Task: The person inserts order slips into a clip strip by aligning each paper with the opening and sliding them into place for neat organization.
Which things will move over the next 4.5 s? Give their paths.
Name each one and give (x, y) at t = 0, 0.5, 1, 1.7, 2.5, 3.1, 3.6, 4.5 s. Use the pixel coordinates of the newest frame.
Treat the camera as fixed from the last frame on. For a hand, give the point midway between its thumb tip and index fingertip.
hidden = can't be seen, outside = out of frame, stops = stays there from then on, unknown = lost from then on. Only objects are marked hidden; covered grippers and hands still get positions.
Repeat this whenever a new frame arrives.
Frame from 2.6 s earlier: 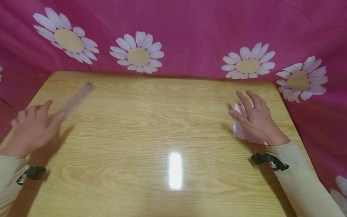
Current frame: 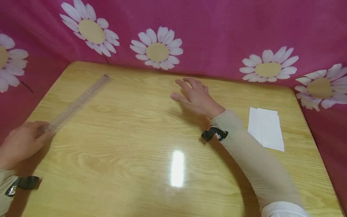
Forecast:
clear plastic clip strip: (78, 104) (79, 103) (81, 104) (91, 108) (102, 107) (112, 104) (124, 104) (150, 101)
left hand: (58, 128) (58, 127) (58, 127) (59, 123) (69, 115) (82, 109) (97, 105) (124, 99)
right hand: (175, 89) (164, 88) (154, 88) (145, 91) (138, 97) (147, 99) (160, 100) (183, 102)

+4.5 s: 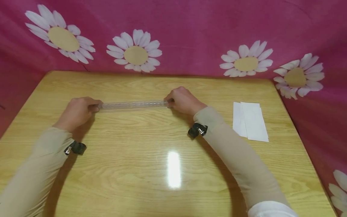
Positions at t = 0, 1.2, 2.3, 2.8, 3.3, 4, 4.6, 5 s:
clear plastic clip strip: (133, 105) (158, 104) (162, 104) (164, 104) stops
left hand: (106, 106) (130, 101) (132, 101) stops
right hand: (167, 103) (191, 105) (194, 105) (196, 104) (196, 104) (196, 104) (196, 105) (200, 102)

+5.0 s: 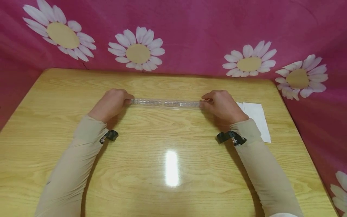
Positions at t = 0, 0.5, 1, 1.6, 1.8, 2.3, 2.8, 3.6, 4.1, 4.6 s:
white paper order slip: (257, 122) (257, 122) (257, 122) (257, 122) (257, 122) (257, 122) (262, 122) (263, 121) (267, 118) (266, 117)
right hand: (202, 102) (217, 100) (237, 100) (249, 109) (253, 114) (258, 125) (261, 127) (264, 123) (264, 117) (265, 114)

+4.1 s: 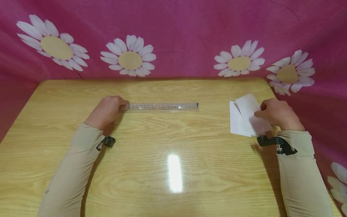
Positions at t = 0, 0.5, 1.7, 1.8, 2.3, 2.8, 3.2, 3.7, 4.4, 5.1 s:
white paper order slip: (253, 115) (253, 113) (250, 106) (251, 104) (246, 102) (238, 101) (231, 102) (225, 106) (215, 102) (193, 104)
right hand: (257, 114) (258, 111) (254, 105) (254, 104) (253, 101) (246, 100) (239, 102) (232, 106) (226, 103) (211, 104)

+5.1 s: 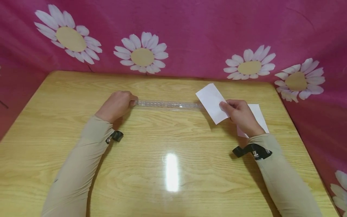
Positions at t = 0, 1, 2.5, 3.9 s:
white paper order slip: (214, 104) (191, 109) (151, 119) (132, 116)
right hand: (220, 105) (197, 111) (161, 121) (141, 119)

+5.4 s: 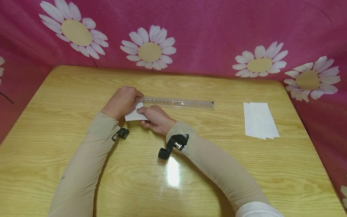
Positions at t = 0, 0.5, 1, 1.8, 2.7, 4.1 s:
white paper order slip: (136, 112) (136, 110) (136, 110) (140, 109) (145, 109) (151, 109)
right hand: (140, 113) (140, 111) (142, 110) (147, 109) (152, 109) (158, 109)

